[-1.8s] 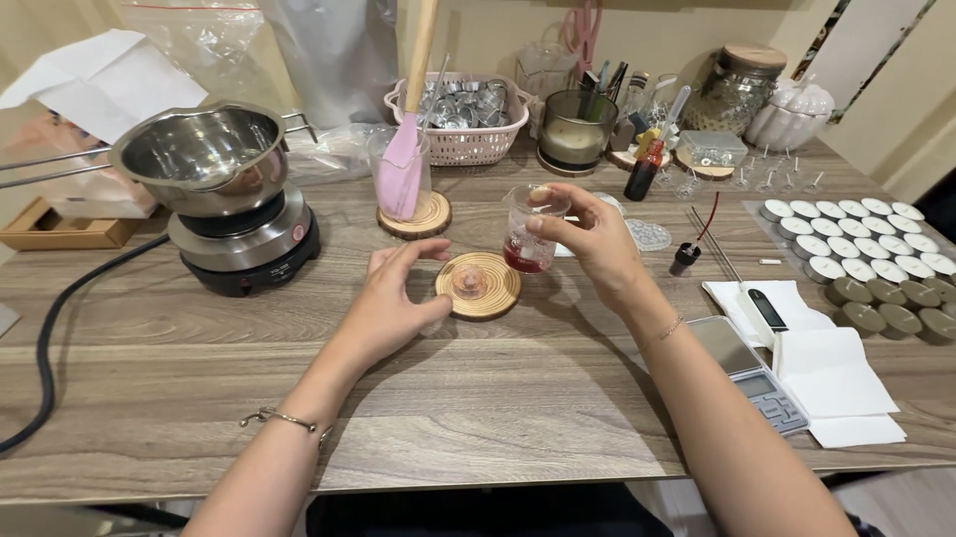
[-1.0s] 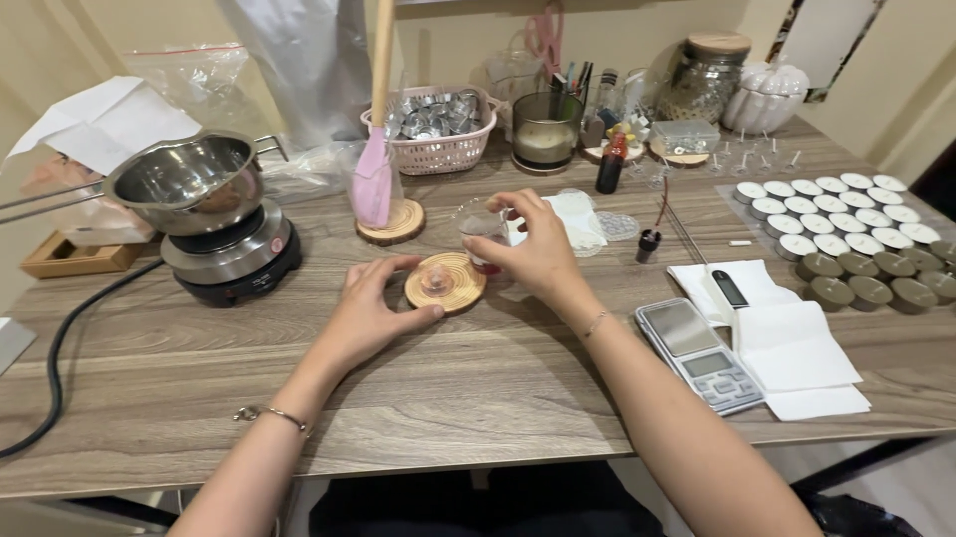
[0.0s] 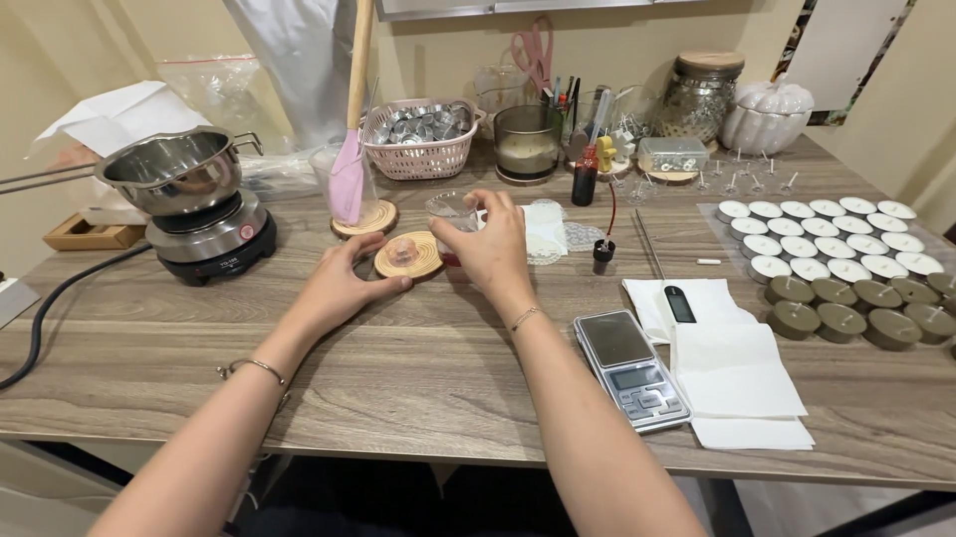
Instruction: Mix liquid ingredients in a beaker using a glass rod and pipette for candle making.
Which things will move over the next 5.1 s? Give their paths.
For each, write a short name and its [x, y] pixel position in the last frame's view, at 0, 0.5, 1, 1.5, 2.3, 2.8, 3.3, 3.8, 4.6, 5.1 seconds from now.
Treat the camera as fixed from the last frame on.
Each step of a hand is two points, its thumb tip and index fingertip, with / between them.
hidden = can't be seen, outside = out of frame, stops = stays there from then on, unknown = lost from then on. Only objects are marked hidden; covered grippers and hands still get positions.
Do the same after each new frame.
small glass beaker with red liquid: [453, 228] [456, 227] [453, 229] [454, 232] [437, 245] [430, 241] [581, 179] [916, 318] [766, 258] [409, 275]
folded white paper napkin: [738, 383] [738, 383] [738, 383] [738, 383] [738, 383] [738, 383] [738, 383] [738, 383] [576, 317] [348, 333]
left hand: [406, 286]/[377, 237] [408, 286]/[377, 236] [421, 276]/[376, 232] [406, 272]/[367, 230] [315, 219]/[309, 198] [323, 236]/[325, 218] [496, 338]/[507, 318] [693, 346]/[681, 337] [541, 275]/[546, 276] [335, 319]/[346, 309]
right hand: [433, 225]/[469, 202] [436, 222]/[475, 203] [435, 224]/[468, 206] [434, 228]/[467, 208] [425, 239]/[448, 216] [427, 231]/[436, 210] [584, 167]/[617, 132] [931, 311]/[951, 275] [768, 251]/[792, 208] [402, 276]/[426, 242]

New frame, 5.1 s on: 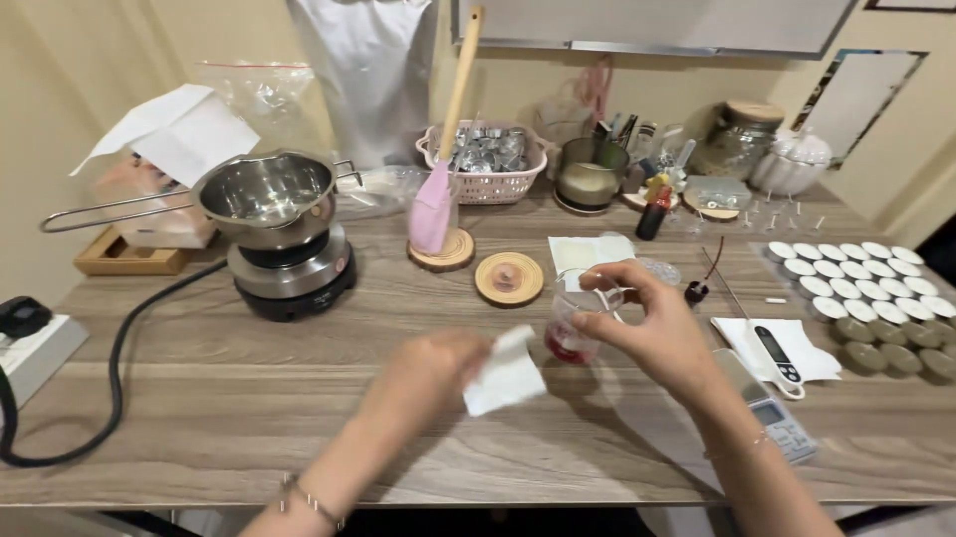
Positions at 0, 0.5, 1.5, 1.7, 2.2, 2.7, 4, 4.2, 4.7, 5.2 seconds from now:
small glass beaker with red liquid: [578, 319] [513, 340] [497, 348] [506, 343] stops
folded white paper napkin: [503, 374] [486, 386] [481, 381] [494, 373] stops
glass stirring rod: [469, 154] [469, 154] [469, 154] [469, 154] [465, 165] [461, 144] [554, 254] [528, 267] [528, 273] [534, 276]
left hand: [479, 358]/[481, 345] [475, 393]/[453, 357] [475, 415]/[442, 339] [477, 414]/[444, 338] [481, 402]/[453, 341] [484, 393]/[453, 345] [500, 405]/[452, 334] [497, 403]/[464, 336] [499, 398]/[467, 342] [504, 396]/[468, 346]
right hand: [581, 322]/[588, 285] [511, 348]/[519, 307] [480, 369]/[513, 318] [487, 372]/[517, 307] [465, 151]/[475, 164] [464, 134]/[463, 140] [576, 226]/[572, 228] [528, 266]/[530, 264] [523, 275]/[523, 274] [526, 271]/[531, 272]

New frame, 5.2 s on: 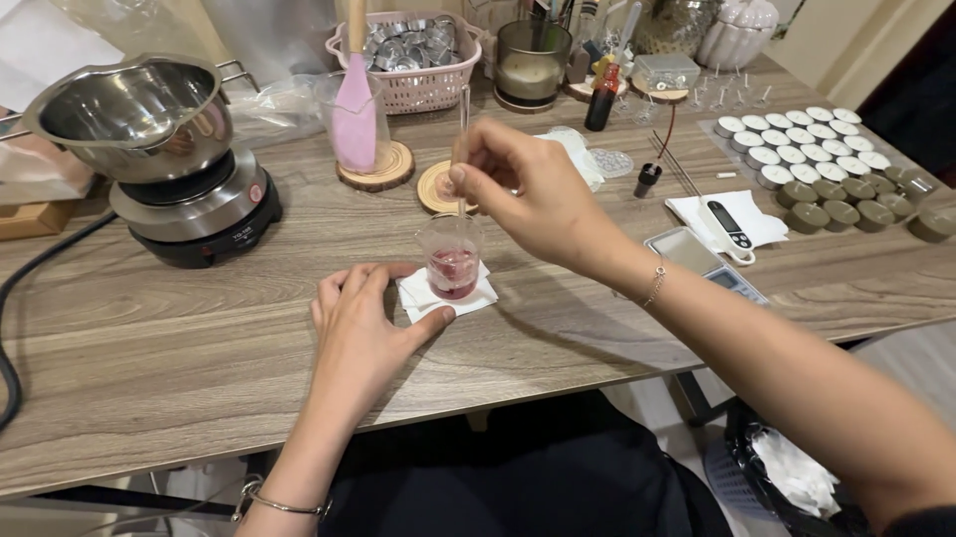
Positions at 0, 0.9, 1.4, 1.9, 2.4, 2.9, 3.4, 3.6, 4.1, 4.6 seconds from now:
glass stirring rod: [463, 176] [460, 180] [452, 188] [445, 193] [449, 187] [451, 186] [453, 188] [451, 184] [460, 178] [453, 193]
left hand: [454, 320]/[408, 273] [453, 322]/[408, 276] [456, 323]/[408, 278] [455, 323]/[407, 275] [457, 279]/[424, 205] [456, 278]/[436, 216] [461, 265]/[430, 216] [462, 265]/[423, 218] [462, 263]/[422, 217] [448, 268]/[423, 211]
right hand: [454, 171]/[462, 174] [452, 173]/[457, 174] [442, 184]/[452, 180] [436, 179]/[447, 177] [442, 175]/[447, 166] [442, 173]/[451, 167] [441, 172]/[451, 172] [437, 171]/[444, 168] [448, 171]/[457, 164] [439, 174]/[443, 165]

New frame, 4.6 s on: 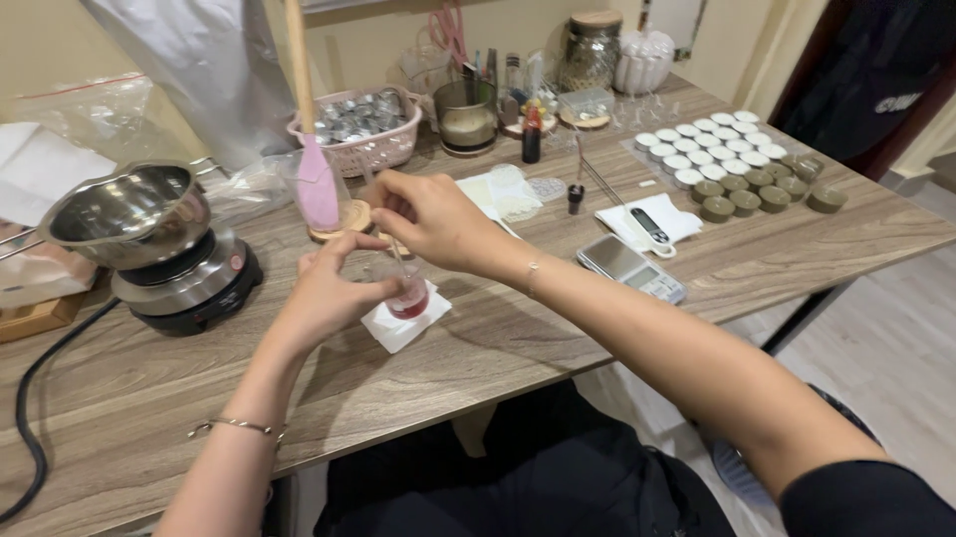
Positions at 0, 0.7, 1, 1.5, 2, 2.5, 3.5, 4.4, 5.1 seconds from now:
glass stirring rod: [384, 227] [388, 223] [389, 219] [386, 226] [387, 215] [392, 219] [383, 200] [420, 240] [425, 249]
left hand: [401, 290]/[378, 247] [404, 292]/[384, 247] [404, 293]/[386, 245] [407, 295]/[390, 248] [404, 292]/[388, 248] [404, 294]/[390, 249] [384, 254]/[383, 245] [398, 300]/[363, 239] [401, 303]/[373, 241]
right hand: [374, 214]/[378, 206] [379, 211]/[387, 209] [380, 204]/[388, 206] [379, 210]/[387, 212] [379, 206]/[386, 208] [385, 201]/[393, 205] [373, 176]/[379, 183] [419, 250]/[410, 238] [415, 262]/[406, 250]

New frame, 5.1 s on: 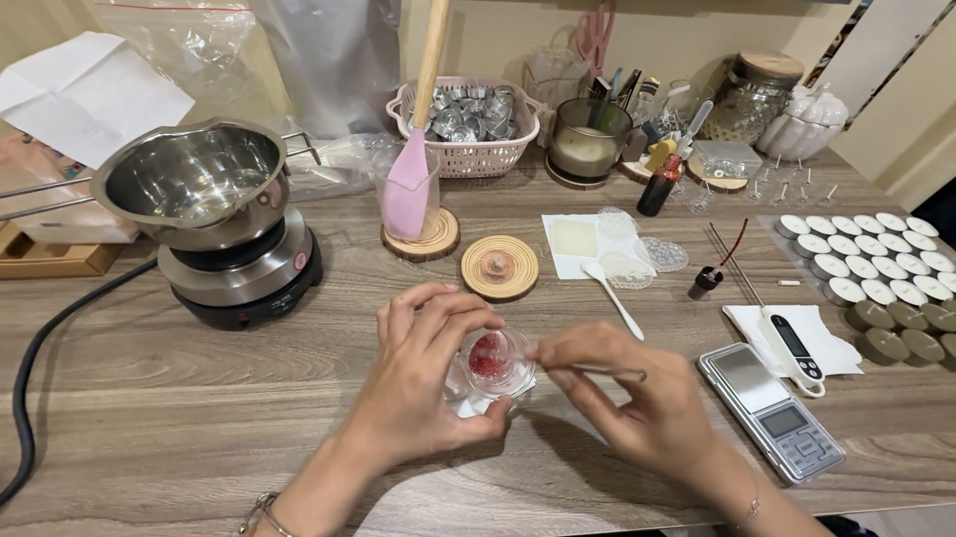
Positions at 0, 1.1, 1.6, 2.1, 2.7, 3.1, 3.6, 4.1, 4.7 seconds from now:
small glass beaker with red liquid: [494, 359] [498, 362] [501, 361] [503, 361] [501, 361] [500, 358] [498, 355] [494, 336] [494, 339]
glass stirring rod: [571, 367] [570, 385] [574, 389] [579, 385] [584, 375] [571, 366] [551, 355] [510, 290] [509, 262]
left hand: [505, 407]/[493, 324] [505, 410]/[497, 327] [512, 408]/[498, 326] [510, 406]/[497, 325] [512, 406]/[497, 326] [509, 403]/[497, 324] [509, 401]/[497, 316] [507, 374]/[484, 300] [500, 365]/[483, 297]
right hand: [551, 378]/[546, 363] [552, 394]/[544, 378] [564, 401]/[554, 376] [573, 398]/[564, 377] [571, 388]/[558, 374] [556, 379]/[549, 359] [528, 372]/[528, 351] [510, 285]/[502, 260] [497, 262]/[497, 253]

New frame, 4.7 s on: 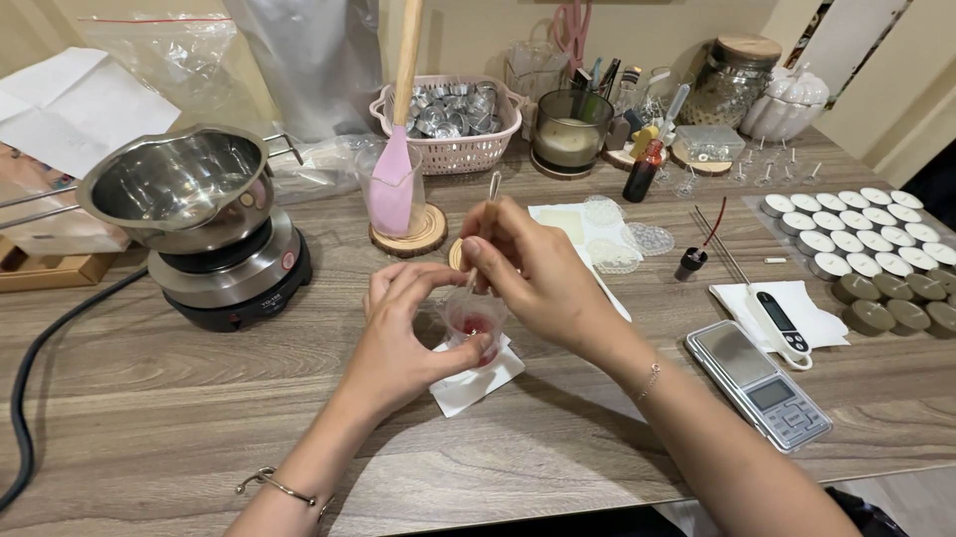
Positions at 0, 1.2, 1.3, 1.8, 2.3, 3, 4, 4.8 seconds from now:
glass stirring rod: [481, 246] [499, 280] [507, 284] [516, 274] [517, 274] [500, 293] [493, 268] [497, 262]
left hand: [481, 349]/[463, 284] [484, 369]/[458, 291] [481, 369]/[459, 288] [480, 368]/[463, 289] [480, 367]/[463, 289] [483, 372]/[468, 292] [484, 361]/[462, 289] [462, 343]/[445, 263]
right hand: [469, 246]/[470, 239] [493, 284]/[484, 275] [505, 284]/[501, 269] [506, 278]/[501, 270] [506, 280]/[497, 272] [494, 301]/[488, 278] [488, 272]/[483, 254] [483, 245]/[485, 244]

